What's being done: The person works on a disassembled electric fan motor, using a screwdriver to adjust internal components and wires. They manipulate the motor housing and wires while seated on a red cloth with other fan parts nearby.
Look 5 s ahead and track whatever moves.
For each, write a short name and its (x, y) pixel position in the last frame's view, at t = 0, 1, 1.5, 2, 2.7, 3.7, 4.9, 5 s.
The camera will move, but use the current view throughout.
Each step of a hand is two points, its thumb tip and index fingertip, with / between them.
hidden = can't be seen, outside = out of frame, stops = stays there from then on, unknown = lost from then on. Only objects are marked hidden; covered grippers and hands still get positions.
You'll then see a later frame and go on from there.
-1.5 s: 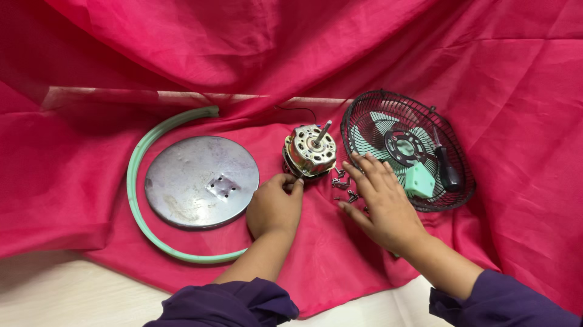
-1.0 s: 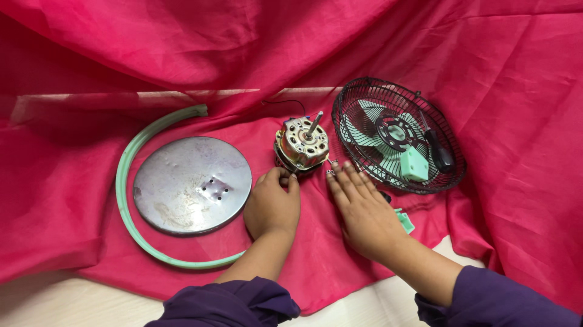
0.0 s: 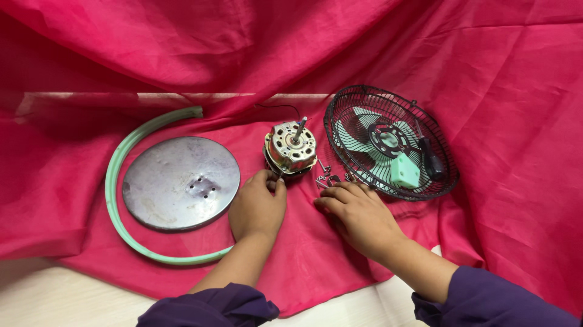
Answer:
metal fan motor with shaft: (291, 149) (291, 149) (286, 142) (284, 137) (268, 127) (266, 128) (277, 156) (281, 154)
left hand: (280, 181)/(274, 181) (282, 182)/(273, 179) (296, 159)/(243, 134) (302, 117)/(290, 111) (275, 100)/(266, 96) (296, 144)/(245, 97) (290, 191)/(263, 121) (294, 190)/(265, 122)
right hand: (331, 218)/(319, 202) (325, 213)/(322, 206) (319, 199)/(331, 153) (319, 210)/(323, 169) (312, 189)/(322, 162) (327, 214)/(326, 182) (332, 203)/(336, 195) (332, 197)/(335, 189)

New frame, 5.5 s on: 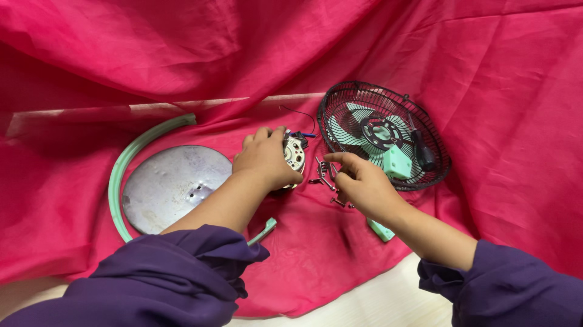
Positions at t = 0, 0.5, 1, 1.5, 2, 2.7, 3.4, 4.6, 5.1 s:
small silver screw: (332, 173) (310, 179) (305, 183) (312, 182) (310, 183) (310, 182) (312, 181) (310, 180) (298, 181)
left hand: (299, 183)/(280, 127) (297, 204)/(281, 127) (306, 191)/(266, 137) (309, 188)/(268, 138) (306, 192)/(269, 139) (303, 194)/(271, 140) (305, 194)/(270, 141) (305, 192)/(270, 139) (295, 191)/(268, 136)
right hand: (338, 178)/(326, 159) (314, 187)/(306, 174) (309, 186)/(311, 181) (314, 184)/(315, 179) (315, 188)/(312, 181) (313, 183)/(313, 177) (316, 181)/(317, 176) (314, 179)/(317, 173) (317, 215)/(305, 186)

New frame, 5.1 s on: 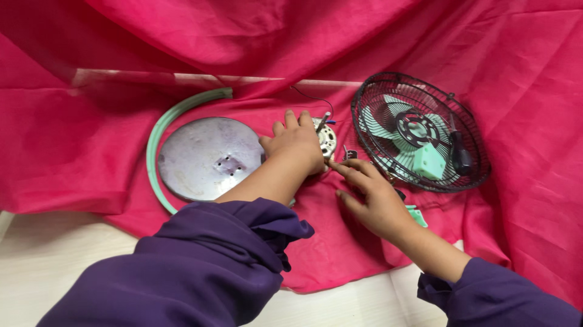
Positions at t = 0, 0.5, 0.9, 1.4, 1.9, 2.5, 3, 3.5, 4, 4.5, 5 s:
left hand: (322, 171)/(301, 114) (322, 165)/(294, 106) (325, 165)/(295, 105) (325, 167)/(294, 107) (327, 167)/(287, 99) (316, 164)/(303, 165) (319, 168)/(321, 167) (324, 172)/(321, 172) (308, 165)/(308, 166) (309, 169)/(306, 172) (298, 168)/(302, 170)
right hand: (342, 198)/(334, 167) (357, 197)/(349, 179) (349, 183)/(345, 157) (359, 176)/(348, 164) (358, 182)/(351, 159) (330, 168)/(339, 154) (324, 168)/(330, 153) (337, 167)/(335, 150) (342, 174)/(326, 137) (330, 179)/(310, 138) (334, 172)/(317, 132)

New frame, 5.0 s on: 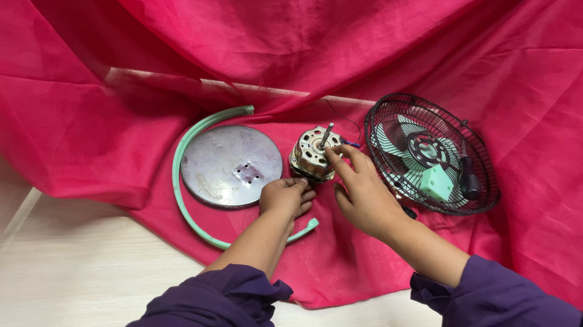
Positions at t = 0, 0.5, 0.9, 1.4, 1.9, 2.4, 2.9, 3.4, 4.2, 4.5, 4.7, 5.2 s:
left hand: (305, 180)/(308, 181) (317, 191)/(314, 191) (312, 183)/(309, 185) (311, 184)/(308, 183) (310, 182)/(306, 182) (312, 181)/(305, 183) (309, 183)/(301, 180) (311, 179)/(299, 181) (301, 179)/(287, 182) (299, 180)/(287, 181) (300, 177)/(290, 175) (312, 165)/(287, 170)
right hand: (340, 190)/(327, 148) (348, 190)/(327, 169) (337, 197)/(314, 172) (329, 194)/(309, 174) (324, 196)/(306, 175) (324, 199)/(307, 174) (323, 199)/(305, 175) (329, 196)/(307, 170) (336, 194)/(312, 172) (335, 196)/(311, 172) (334, 196)/(311, 172) (342, 182)/(321, 161)

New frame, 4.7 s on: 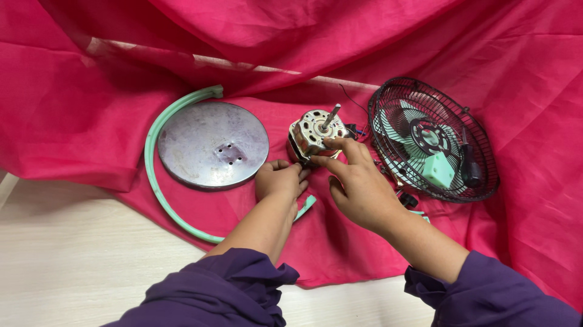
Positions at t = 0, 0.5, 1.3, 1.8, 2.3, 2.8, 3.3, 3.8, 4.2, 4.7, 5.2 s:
black-handled screwdriver: (468, 161) (468, 161) (465, 151) (480, 126) (442, 102) (388, 104) (373, 93) (378, 92) (372, 87) (368, 76) (352, 75)
left hand: (299, 163)/(289, 162) (313, 152)/(286, 156) (315, 155)/(286, 158) (315, 156)/(284, 158) (314, 156)/(284, 158) (309, 157)/(286, 158) (309, 157)/(286, 158) (309, 158)/(285, 158) (310, 160)/(286, 159) stops
right hand: (335, 184)/(313, 159) (345, 170)/(324, 147) (445, 167)/(450, 155) (464, 129)/(490, 115) (498, 79)/(513, 70) (405, 86)/(433, 58) (391, 73)/(406, 28) (404, 67)/(410, 38) (400, 64)/(399, 23) (395, 54)/(398, 22) (371, 59)/(384, 35)

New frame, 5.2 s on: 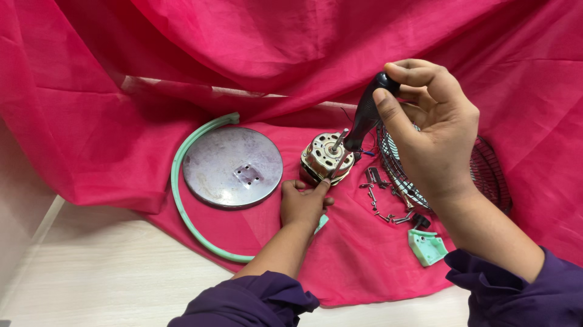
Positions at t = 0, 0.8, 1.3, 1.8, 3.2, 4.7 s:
black-handled screwdriver: (365, 118) (379, 118) (381, 116) (388, 116) (380, 120) (368, 109)
right hand: (382, 97)/(393, 77) (396, 101)/(409, 81) (393, 88)/(404, 73) (414, 93)/(423, 71) (405, 81)/(414, 76) (408, 72)/(401, 60)

